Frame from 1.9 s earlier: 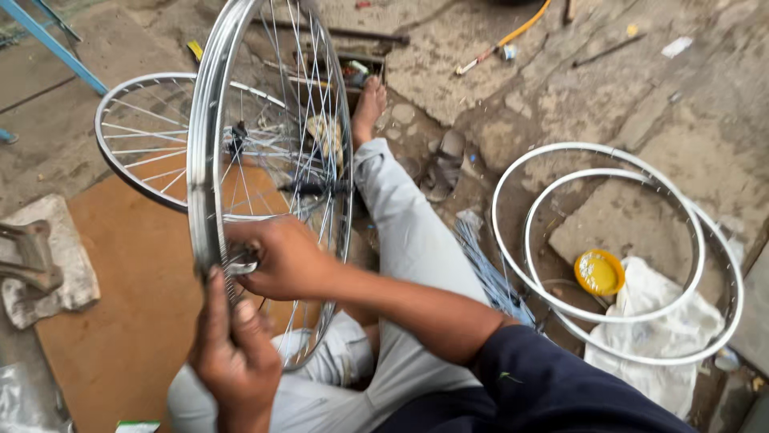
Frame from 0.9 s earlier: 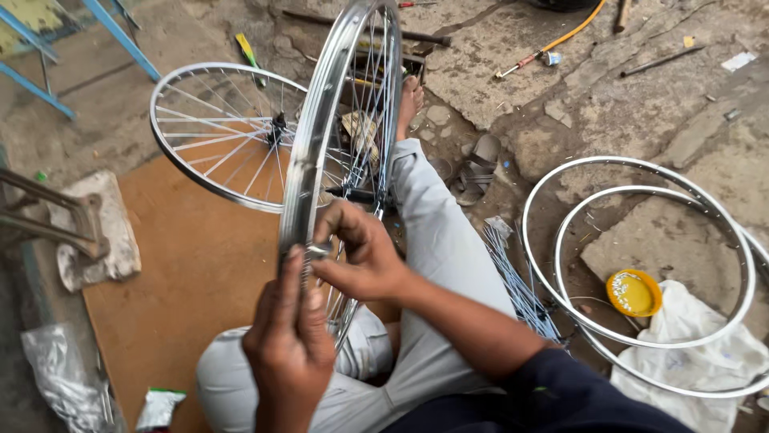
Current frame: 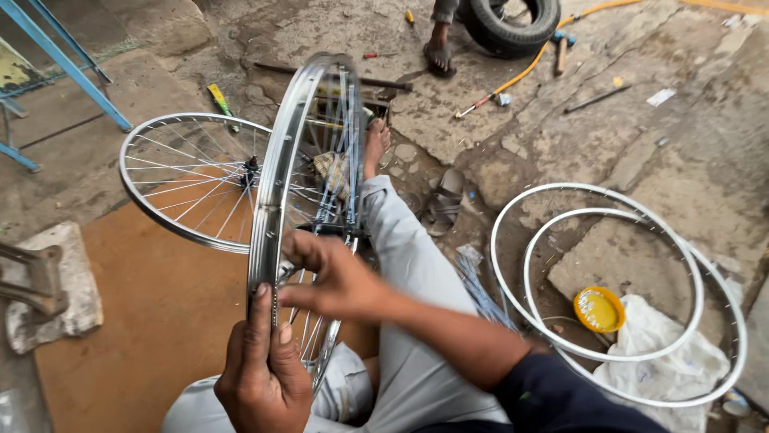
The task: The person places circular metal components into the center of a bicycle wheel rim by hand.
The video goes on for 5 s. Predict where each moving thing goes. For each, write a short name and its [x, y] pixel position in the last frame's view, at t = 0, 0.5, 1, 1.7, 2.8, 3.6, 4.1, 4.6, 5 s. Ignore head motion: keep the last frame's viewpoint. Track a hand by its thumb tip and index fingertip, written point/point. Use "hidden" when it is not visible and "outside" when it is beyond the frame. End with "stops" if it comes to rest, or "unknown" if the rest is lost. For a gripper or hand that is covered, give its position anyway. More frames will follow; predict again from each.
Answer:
chrome spoked bicycle wheel: [309, 223] [293, 220] [293, 232] [269, 215] [241, 223] [228, 231] [246, 225] [269, 214] [267, 219]
round metal spoke wrench: [286, 269] [265, 217] [268, 276] [249, 281] [191, 309] [199, 287] [200, 269] [226, 260] [210, 267]
left hand: [284, 324]/[265, 287] [275, 328]/[239, 291] [265, 325]/[234, 285] [246, 315]/[220, 279] [205, 301]/[169, 273] [212, 285]/[163, 248] [214, 269]/[183, 241] [236, 263]/[198, 219] [224, 264]/[190, 218]
right hand: [284, 298]/[278, 272] [282, 231]/[271, 224] [271, 282]/[256, 270] [258, 296]/[231, 261] [347, 201]/[343, 173] [381, 211]/[382, 218] outside/[328, 423] outside outside

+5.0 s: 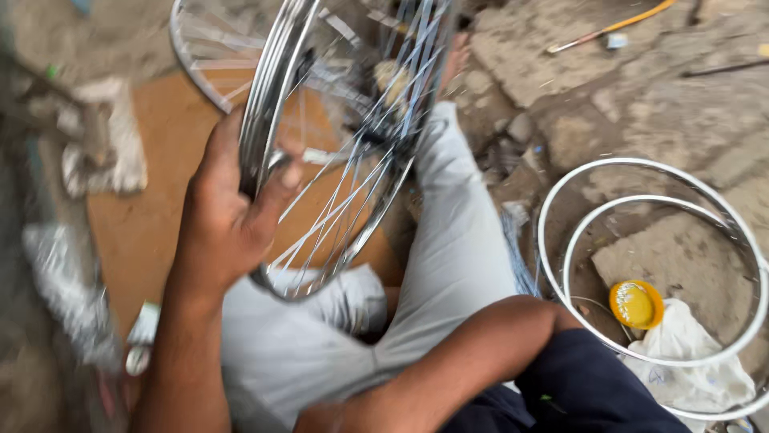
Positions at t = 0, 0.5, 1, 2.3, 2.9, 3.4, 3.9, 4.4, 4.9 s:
chrome spoked bicycle wheel: [346, 120] [332, 131] [326, 138] [335, 130] [339, 125] [350, 134] [352, 133] [356, 130] [371, 107]
round metal spoke wrench: [276, 162] [258, 170] [258, 185] [257, 170] [267, 156] [269, 174] [273, 168] [275, 169] [307, 124]
left hand: [292, 164]/[261, 100] [222, 172]/[219, 125] [244, 196]/[223, 165] [244, 195]/[224, 162] [240, 195]/[220, 161] [249, 203]/[230, 169] [254, 200]/[236, 164] [277, 211]/[251, 178] [312, 215]/[290, 180]
right hand: [377, 429]/[335, 406] [264, 203]/[261, 149] [247, 190]/[239, 140] [249, 182]/[241, 138] [268, 187]/[268, 153] [264, 195]/[251, 163] [282, 172]/[284, 142] [275, 163]/[272, 133] [311, 141]/[316, 125]

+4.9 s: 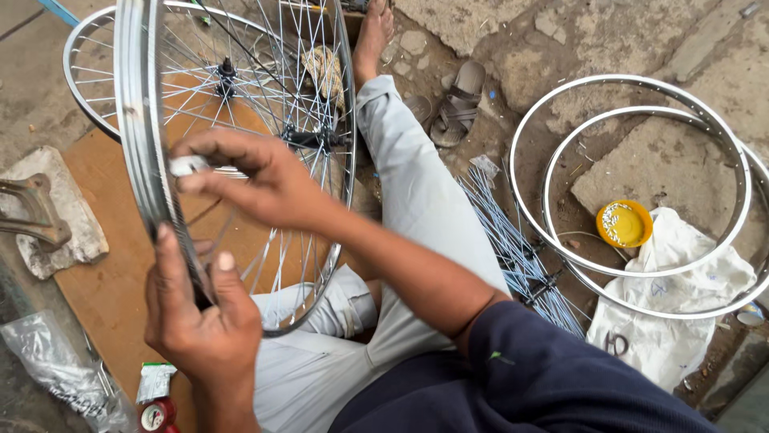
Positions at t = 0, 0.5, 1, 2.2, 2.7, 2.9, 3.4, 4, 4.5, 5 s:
chrome spoked bicycle wheel: [240, 132] [231, 136] [249, 129] [242, 127] [241, 143] [257, 133] [251, 155] [259, 147] [231, 157] [261, 135]
round metal spoke wrench: [189, 167] [181, 214] [203, 220] [185, 233] [186, 239] [213, 236] [209, 251] [225, 237] [224, 239] [194, 220]
left hand: [219, 259]/[171, 238] [179, 266]/[145, 231] [196, 259]/[166, 229] [181, 282]/[144, 248] [178, 291]/[158, 262] [204, 285]/[177, 251] [206, 293]/[182, 258] [226, 285]/[199, 251] [222, 283]/[188, 252] [165, 271]/[161, 237]
right hand: [200, 182]/[200, 165] [204, 213]/[185, 190] [204, 232]/[185, 198] [211, 260]/[176, 211] [189, 261]/[168, 241] [206, 244]/[192, 212] [225, 289]/[202, 239] [233, 282]/[211, 246] [218, 271]/[207, 227] [211, 248]/[194, 194]

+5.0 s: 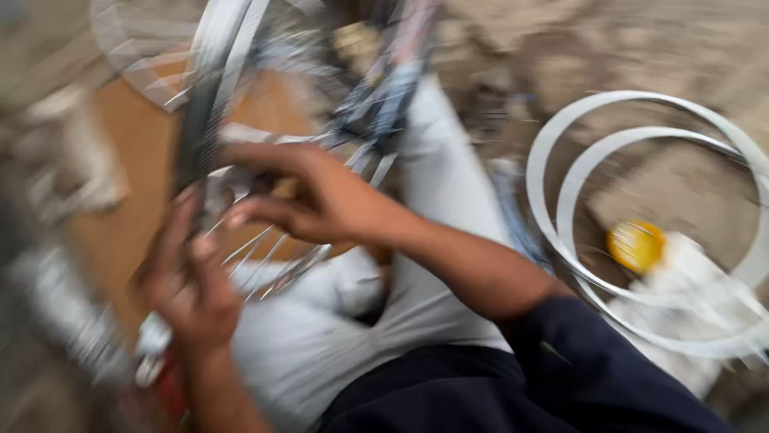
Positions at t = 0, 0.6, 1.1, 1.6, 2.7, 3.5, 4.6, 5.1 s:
chrome spoked bicycle wheel: [300, 108] [259, 150] [252, 137] [242, 124] hidden [284, 143] [277, 185] [276, 170]
round metal spoke wrench: [228, 188] [166, 216] [179, 170] [209, 169] hidden [221, 180] [229, 170] [216, 176]
left hand: [197, 236]/[194, 202] [149, 268]/[138, 229] [190, 259]/[139, 230] [178, 266]/[185, 258] unknown
right hand: [244, 218]/[229, 162] [155, 259]/[144, 220] [185, 183]/[188, 166] [220, 184]/[215, 158] [206, 211]/[193, 209] [216, 208]/[196, 155] [195, 185]/[198, 174] [199, 187]/[203, 175]

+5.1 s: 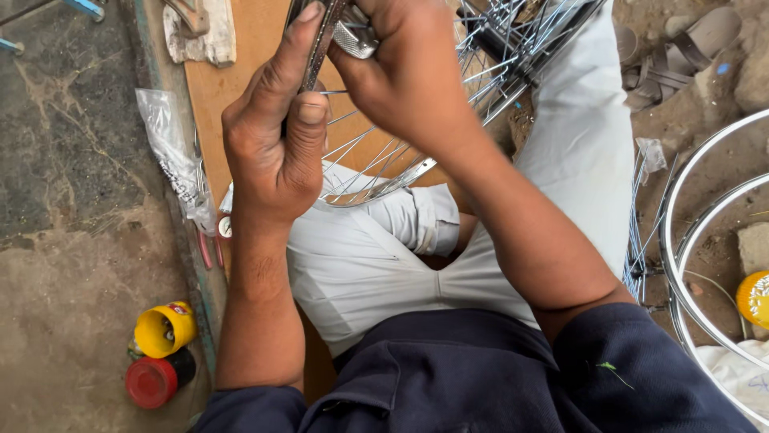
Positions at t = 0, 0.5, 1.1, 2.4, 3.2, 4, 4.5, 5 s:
chrome spoked bicycle wheel: [439, 54] [454, 45] [477, 13] [478, 46] [433, 51] [479, 40] [591, 53] [586, 37]
round metal spoke wrench: [354, 35] [350, 18] [396, 104] [348, 81] [316, 58] [450, 97] hidden hidden
left hand: [324, 93]/[307, 28] [319, 92]/[306, 23] [370, 157]/[360, 93] [319, 134]/[307, 85] [291, 134]/[271, 66] [384, 179]/[305, 103] [449, 205]/[447, 178] [438, 207]/[428, 161]
right hand: [331, 42]/[342, 28] [341, 64]/[353, 7] [373, 110]/[367, 70] [364, 80]/[369, 26] [309, 56]/outside [446, 120]/[416, 63] [542, 139]/[553, 82] [491, 141]/[489, 87]

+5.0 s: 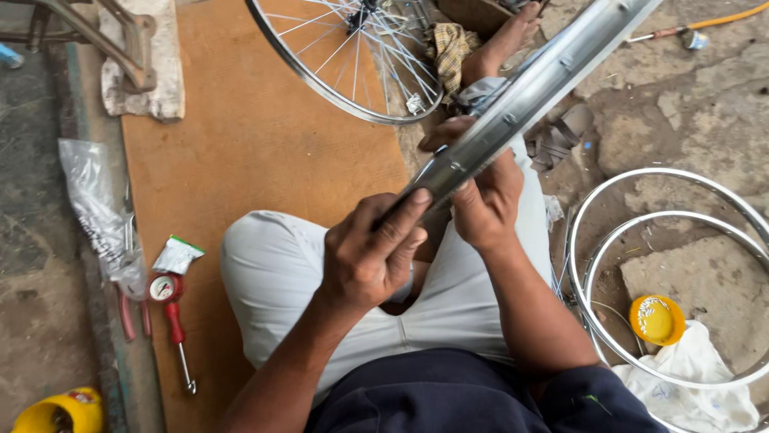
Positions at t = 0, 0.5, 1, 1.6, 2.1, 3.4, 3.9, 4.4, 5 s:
chrome spoked bicycle wheel: [517, 108] [468, 108] [478, 150] [460, 137] [445, 109] [372, 158] [397, 162] [428, 122] [464, 124]
round metal spoke wrench: hidden hidden hidden [402, 278] [365, 207] [348, 176] [379, 169] [386, 190] [379, 193]
left hand: [423, 228]/[419, 189] [407, 245]/[400, 211] [393, 307]/[382, 287] [384, 302]/[371, 279] [349, 240]/[339, 206] [311, 213]/[296, 170] [349, 203]/[343, 164] [355, 217]/[350, 178] [360, 219]/[363, 182]
right hand: [459, 175]/[450, 140] [441, 186]/[429, 158] [439, 253]/[433, 230] [402, 288]/[387, 269] [381, 208]/[367, 205] [354, 212]/[351, 154] [345, 174]/[367, 135] [347, 178]/[369, 145] [393, 197]/[366, 164]

